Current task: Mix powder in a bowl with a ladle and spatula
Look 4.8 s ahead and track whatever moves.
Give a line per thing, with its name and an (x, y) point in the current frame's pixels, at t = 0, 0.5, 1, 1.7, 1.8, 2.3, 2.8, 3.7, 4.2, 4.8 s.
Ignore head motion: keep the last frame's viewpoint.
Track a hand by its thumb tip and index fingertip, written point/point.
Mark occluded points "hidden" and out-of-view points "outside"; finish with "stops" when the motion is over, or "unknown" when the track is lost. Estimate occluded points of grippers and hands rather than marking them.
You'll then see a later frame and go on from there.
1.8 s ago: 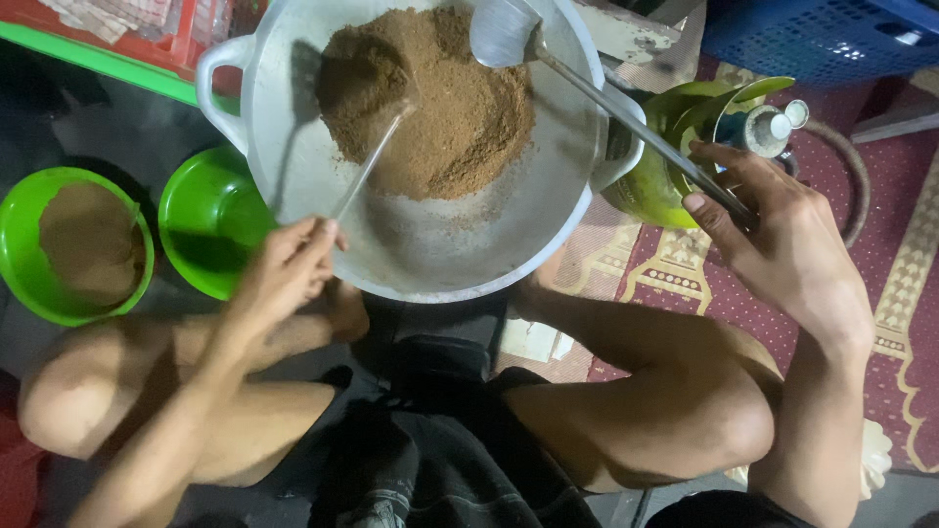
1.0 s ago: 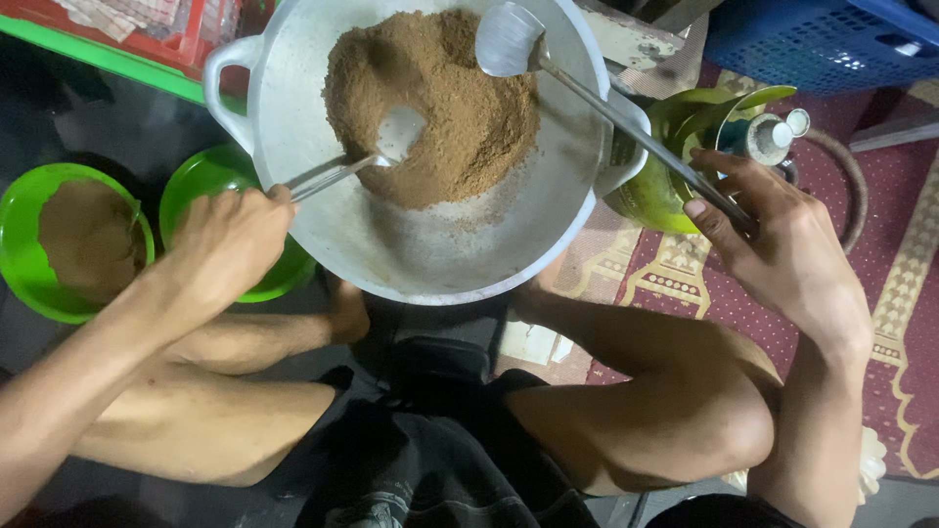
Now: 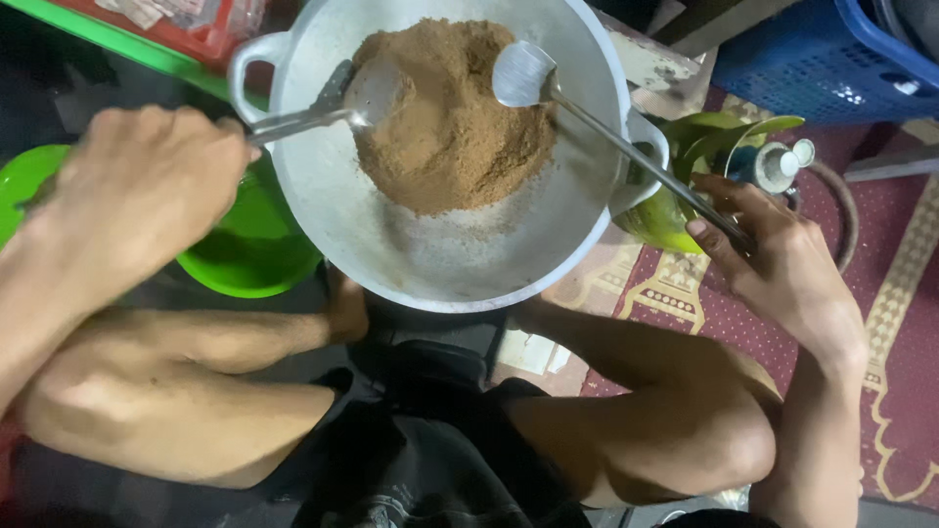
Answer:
perforated metal spatula: (311, 122) (333, 164) (285, 146) (259, 127) (252, 136) (248, 70) (270, 109) (261, 116) stops
long solid metal ladle: (619, 144) (610, 144) (604, 151) (613, 173) (613, 170) (581, 239) (585, 243) (576, 260) (552, 236) (602, 218)
left hand: (217, 147)/(200, 175) (268, 204)/(264, 219) (193, 144)/(181, 148) (205, 136)/(213, 133) (199, 145)/(208, 140) (212, 114)/(191, 111) (240, 140)/(225, 128) (232, 150)/(212, 140) stops
right hand: (694, 231)/(696, 177) (686, 227)/(686, 178) (685, 234)/(682, 177) (697, 247)/(683, 209) (699, 245)/(684, 211) (695, 274)/(664, 252) (687, 224)/(648, 221) (666, 247)/(643, 251) (646, 238)/(620, 237) (712, 210)/(681, 203)

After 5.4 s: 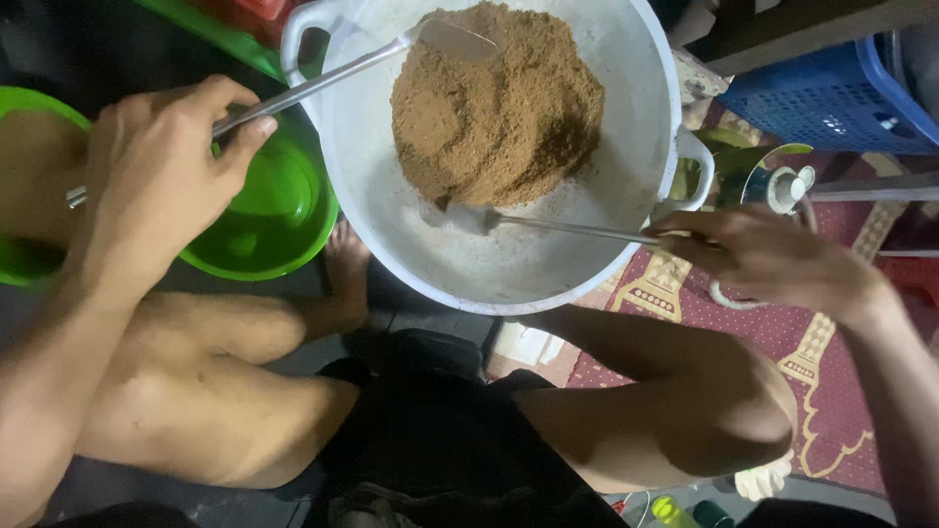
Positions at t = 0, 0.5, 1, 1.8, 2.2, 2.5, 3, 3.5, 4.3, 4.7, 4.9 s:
perforated metal spatula: (305, 91) (309, 69) (301, 71) (309, 69) (349, 81) (337, 152) (345, 127) (369, 105) (483, 178) (497, 186) (482, 173)
long solid metal ladle: (594, 230) (527, 235) (570, 208) (549, 198) (623, 191) (676, 171) (715, 173) (742, 178) (737, 172) (744, 175) (749, 178)
left hand: (261, 127)/(246, 113) (253, 116)/(240, 104) (246, 120)/(232, 106) (250, 119)/(235, 103) (261, 132)/(248, 132) (275, 172)/(229, 180) (289, 83)/(278, 91) (351, 98)/(332, 52) (447, 192)/(433, 212) (465, 209)/(462, 236) (453, 204)/(454, 229)
right hand: (693, 235)/(656, 237) (600, 254)/(575, 250) (677, 268)/(652, 271) (623, 256)/(597, 266) (694, 293)/(685, 273) (730, 295)/(731, 244) (737, 322)/(756, 273) (759, 340)/(782, 291) (754, 338)/(775, 287) (759, 334)/(777, 286) (762, 336)/(779, 286)

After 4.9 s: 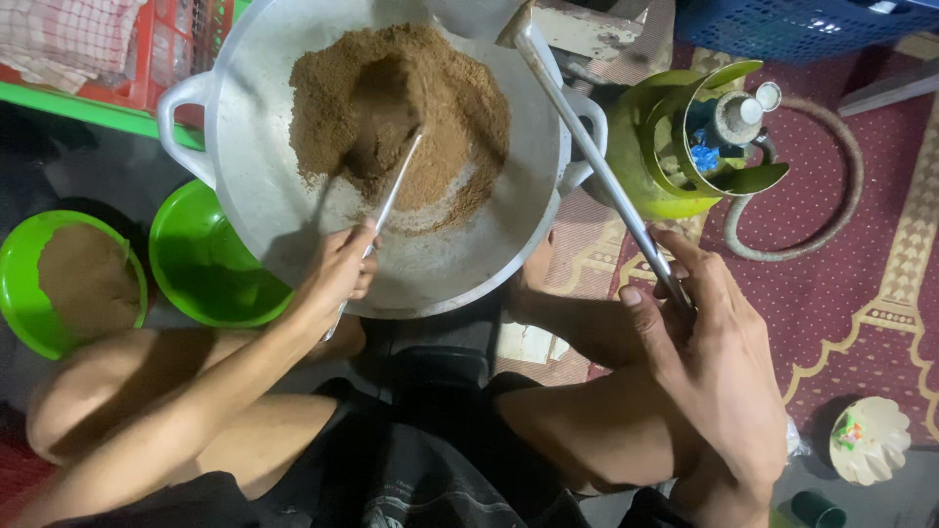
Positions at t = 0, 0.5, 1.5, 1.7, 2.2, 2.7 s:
perforated metal spatula: (393, 191) (388, 207) (235, 177) (262, 166) (352, 218) (427, 201)
long solid metal ladle: (578, 132) (574, 144) (561, 155) (564, 152) (563, 156) (550, 154)
left hand: (372, 226)/(381, 249) (344, 254)/(348, 277) (181, 136)/(183, 143) (223, 133)/(231, 134) (315, 214)/(268, 217) (400, 220)/(400, 247)
right hand: (633, 296)/(656, 237) (630, 307)/(656, 243) (622, 312)/(647, 247) (625, 313)/(650, 248) (622, 314)/(648, 249) (612, 310)/(638, 242)

